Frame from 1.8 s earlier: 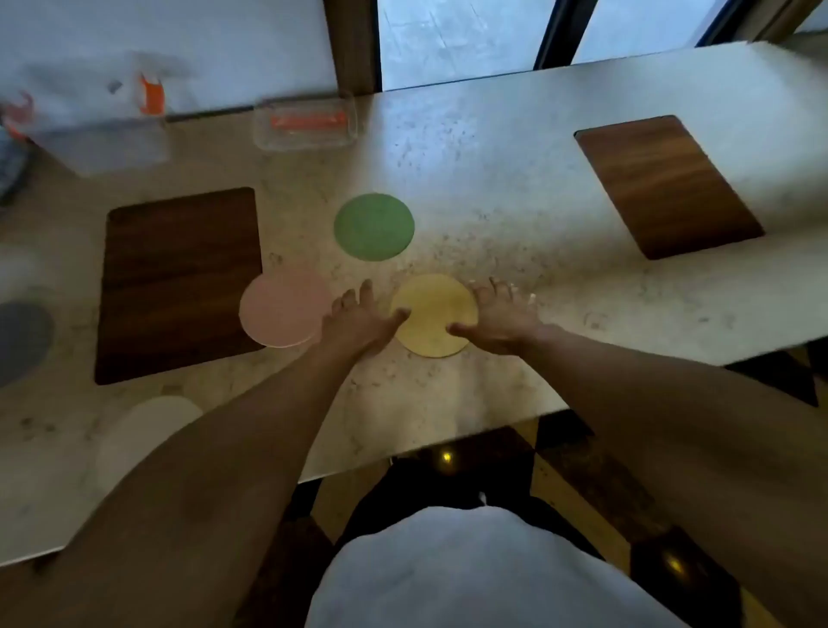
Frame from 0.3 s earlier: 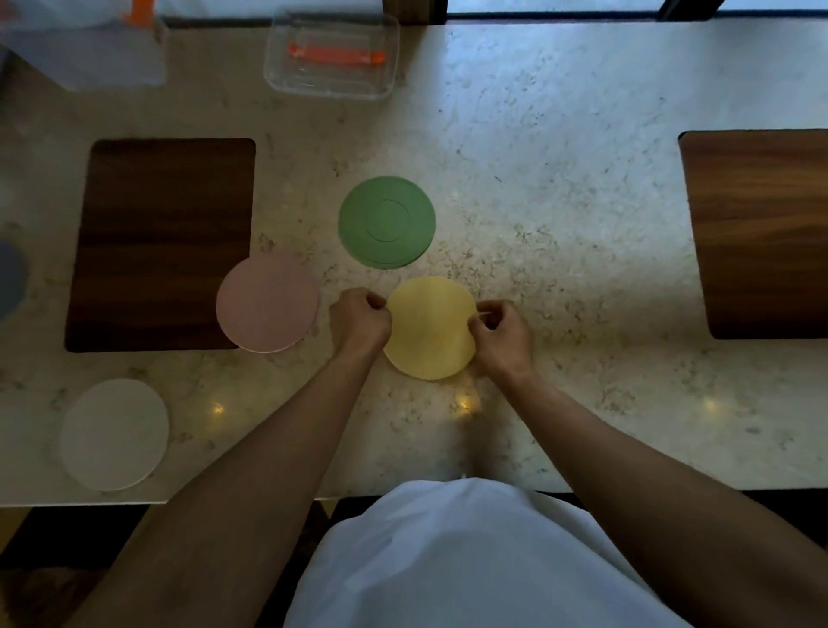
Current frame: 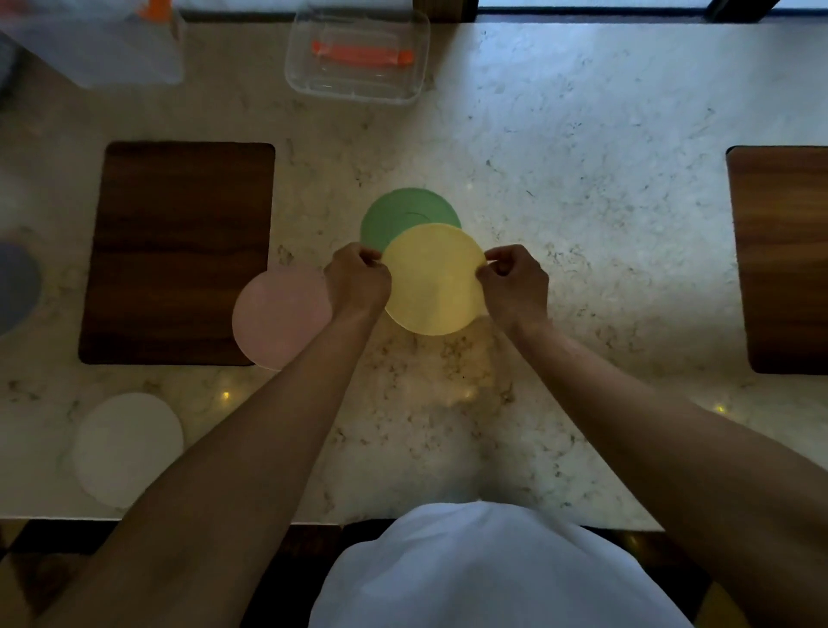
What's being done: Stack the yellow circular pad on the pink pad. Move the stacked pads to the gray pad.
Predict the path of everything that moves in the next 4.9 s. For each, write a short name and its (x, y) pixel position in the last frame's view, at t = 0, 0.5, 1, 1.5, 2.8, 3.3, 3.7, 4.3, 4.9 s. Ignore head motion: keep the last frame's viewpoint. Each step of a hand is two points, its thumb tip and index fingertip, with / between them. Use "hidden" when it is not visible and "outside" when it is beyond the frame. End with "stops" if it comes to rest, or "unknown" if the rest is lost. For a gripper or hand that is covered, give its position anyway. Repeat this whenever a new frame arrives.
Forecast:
yellow round pad: (435, 278) (412, 238) (409, 233) (410, 235) (329, 285) (281, 318) stops
left hand: (373, 269)/(378, 256) (352, 224)/(356, 213) (356, 222)/(362, 214) (363, 227)/(360, 227) (281, 285)/(275, 278) (234, 333)/(227, 320) (235, 330)/(228, 320) (223, 329)/(228, 330) (233, 324)/(227, 325)
right hand: (484, 269)/(486, 256) (463, 225)/(460, 213) (460, 221)/(459, 213) (462, 222)/(461, 220) (376, 266)/(372, 257) (324, 290)/(325, 282) (323, 292)/(322, 285) (332, 292)/(337, 301) (321, 295)/(329, 309)

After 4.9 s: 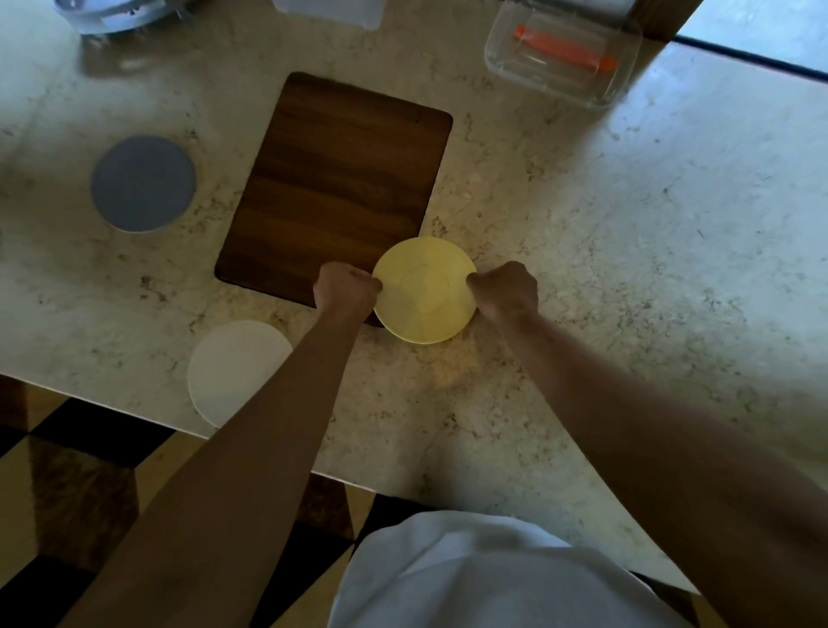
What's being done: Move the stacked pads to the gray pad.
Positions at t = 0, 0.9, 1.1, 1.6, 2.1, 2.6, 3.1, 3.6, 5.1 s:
yellow round pad: (424, 290) (404, 375) (368, 419) (255, 407) (219, 388) (240, 379) (238, 380) (240, 377) (122, 232)
left hand: (378, 281)/(376, 281) (357, 356)/(351, 362) (316, 407)/(309, 413) (195, 401)/(194, 401) (170, 380)/(167, 380) (185, 377)/(179, 378) (182, 379)/(183, 382) (184, 376)/(186, 370) (59, 219)/(60, 207)
right hand: (474, 278)/(477, 293) (455, 356)/(449, 347) (422, 401)/(421, 394) (304, 385)/(308, 392) (274, 369)/(266, 388) (296, 367)/(296, 368) (294, 362)/(300, 361) (292, 357)/(296, 357) (176, 222)/(187, 223)

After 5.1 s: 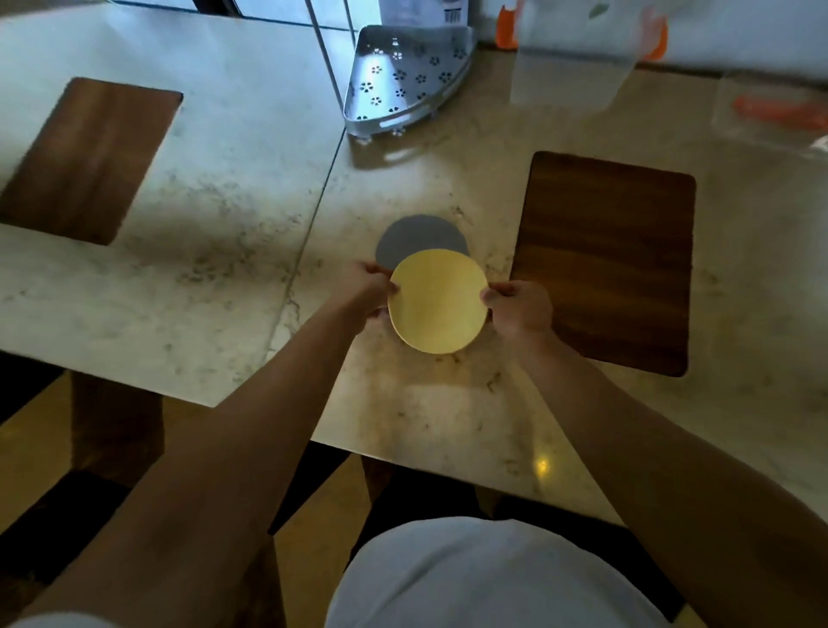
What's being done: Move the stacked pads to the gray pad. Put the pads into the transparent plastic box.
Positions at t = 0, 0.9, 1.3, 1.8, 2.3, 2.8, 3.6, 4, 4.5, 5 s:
yellow round pad: (439, 300) (415, 235) (413, 237) (413, 239) (412, 238) (415, 243) (565, 100) outside outside outside
gray round pad: (420, 240) (420, 240) (420, 240) (420, 240) (411, 308) (408, 308) hidden hidden hidden hidden
left hand: (392, 292)/(400, 282) (383, 239)/(380, 230) (381, 243)/(384, 238) (379, 244)/(374, 244) (390, 245)/(375, 239) (396, 239)/(389, 240) (527, 109)/(515, 111) outside outside outside
right hand: (483, 289)/(484, 289) (463, 240)/(464, 245) (466, 249)/(458, 257) (463, 247)/(468, 260) (461, 243)/(464, 259) (460, 247)/(462, 264) (590, 136)/(592, 138) outside outside outside

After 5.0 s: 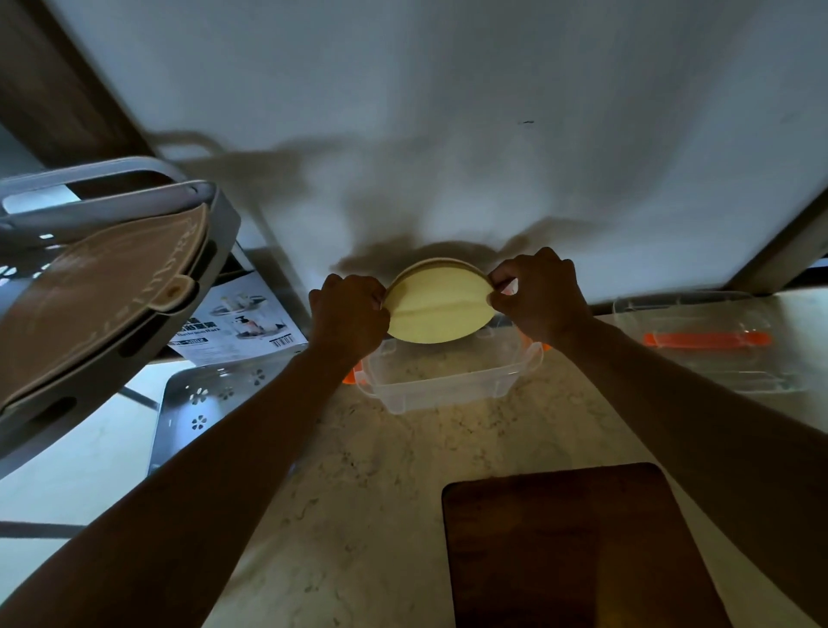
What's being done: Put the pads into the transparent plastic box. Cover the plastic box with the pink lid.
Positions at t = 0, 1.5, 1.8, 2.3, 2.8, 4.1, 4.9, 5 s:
yellow round pad: (440, 304) (437, 309) (421, 344) (421, 344) (421, 344) (421, 344) hidden hidden
pink lid with tab and lettering: (97, 300) (97, 300) (97, 300) (97, 300) (108, 274) (178, 303) (455, 445) (462, 439)
left hand: (383, 307)/(386, 296) (381, 298)/(382, 284) (362, 305)/(358, 276) (213, 429)/(223, 391) (28, 398)/(11, 341) unknown
right hand: (491, 293)/(490, 283) (487, 288)/(490, 268) (480, 304)/(485, 271) (355, 376)/(367, 328) (99, 353)/(147, 414) unknown

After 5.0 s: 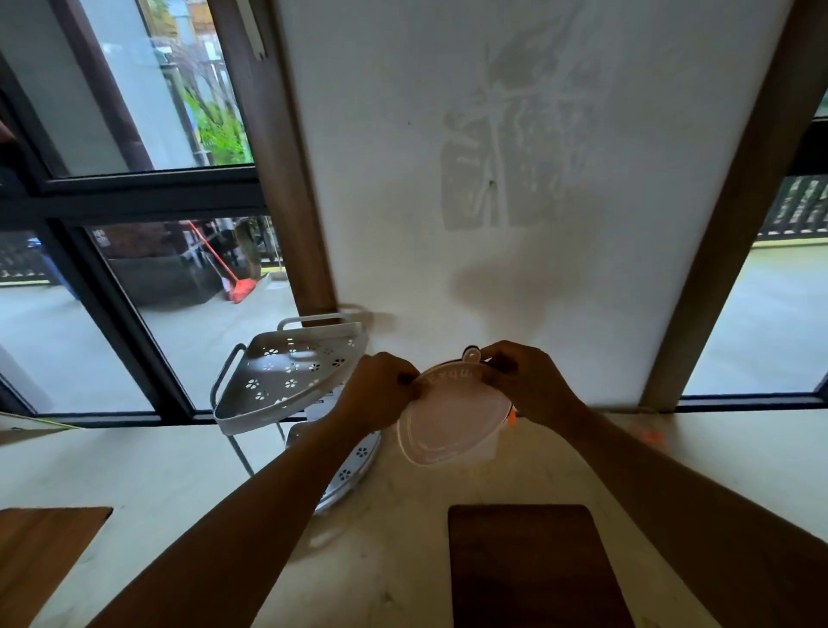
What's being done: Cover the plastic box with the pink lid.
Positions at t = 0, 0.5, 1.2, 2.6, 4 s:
pink lid with tab and lettering: (453, 412) (450, 392) (451, 402) stops
left hand: (421, 383)/(422, 384) (424, 360)/(420, 366) (423, 387)/(424, 388) (434, 392)/(429, 382) (430, 381)/(430, 378)
right hand: (474, 366)/(474, 361) (482, 365)/(481, 363) (476, 377)/(473, 378) (472, 387)/(472, 376) (471, 382)/(469, 378)

